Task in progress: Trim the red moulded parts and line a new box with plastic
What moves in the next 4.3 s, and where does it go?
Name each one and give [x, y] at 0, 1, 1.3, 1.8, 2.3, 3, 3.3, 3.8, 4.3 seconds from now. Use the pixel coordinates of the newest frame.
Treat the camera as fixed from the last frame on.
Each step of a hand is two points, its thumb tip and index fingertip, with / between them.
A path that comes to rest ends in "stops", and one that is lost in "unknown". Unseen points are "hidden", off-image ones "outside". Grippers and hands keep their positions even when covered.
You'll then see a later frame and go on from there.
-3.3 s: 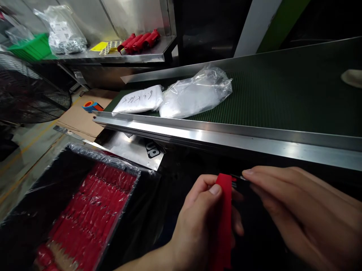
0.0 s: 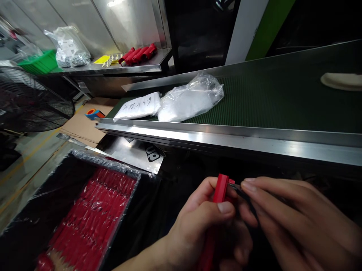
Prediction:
red moulded plastic part: [214, 226] [216, 231] [217, 234] [218, 233] [215, 230] [239, 96] [275, 89] [259, 117] [259, 117]
red moulded plastic part: hidden hidden hidden hidden hidden outside outside [338, 110] [208, 191]
cream-handled trimming knife: [240, 188] [250, 193] [251, 194] [252, 192] [261, 177] outside outside outside [280, 187]
left hand: [226, 203]/[233, 195] [224, 203]/[247, 207] [221, 199]/[247, 207] [225, 199]/[255, 218] [214, 193]/[235, 200] [261, 85]/[254, 79] [271, 95]/[277, 87] [301, 81]/[289, 91] [206, 162]/[212, 164]
right hand: [262, 208]/[246, 191] [268, 216]/[255, 196] [268, 217]/[254, 197] [277, 219]/[255, 197] [265, 190]/[260, 168] outside outside outside/[323, 132] [278, 192]/[263, 176]

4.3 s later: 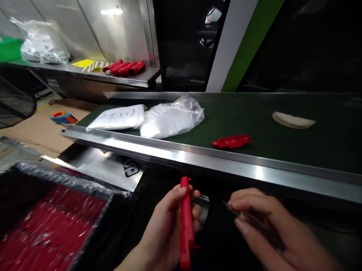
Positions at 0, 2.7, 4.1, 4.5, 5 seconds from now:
red moulded plastic part: [186, 222] [189, 233] [206, 261] [209, 265] [209, 264]
cream-handled trimming knife: [249, 219] hidden [232, 224] stops
left hand: [186, 187]/[192, 189] [211, 212]/[202, 200] [224, 249]/[226, 235] [225, 253]/[230, 241] [226, 258]/[227, 237]

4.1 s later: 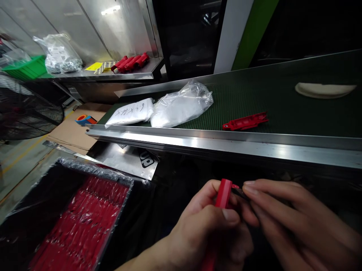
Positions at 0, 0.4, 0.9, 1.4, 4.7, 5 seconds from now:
red moulded plastic part: [218, 222] [220, 225] [221, 224] [220, 239] [178, 176] [160, 185]
cream-handled trimming knife: [243, 193] [244, 195] [244, 196] hidden hidden [299, 123]
left hand: [234, 212]/[237, 203] [235, 215]/[241, 207] [236, 218]/[238, 204] [224, 222]/[249, 225] [172, 150]/[186, 145] [155, 158]/[167, 154]

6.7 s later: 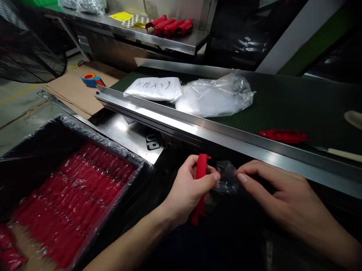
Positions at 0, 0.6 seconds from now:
red moulded plastic part: [200, 188] [217, 200]
small clear plastic bag: [227, 177] [241, 191]
left hand: [222, 174]/[210, 168] [245, 188]/[226, 183]
right hand: [240, 178]/[237, 179] [241, 202]/[239, 196]

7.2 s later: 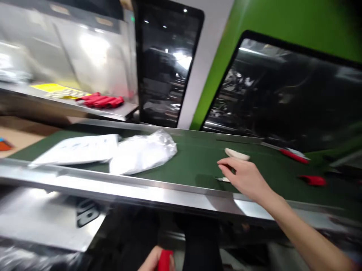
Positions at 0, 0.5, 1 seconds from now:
right hand: [221, 165]/[216, 165] [140, 162]/[145, 159] [146, 159]/[147, 161]

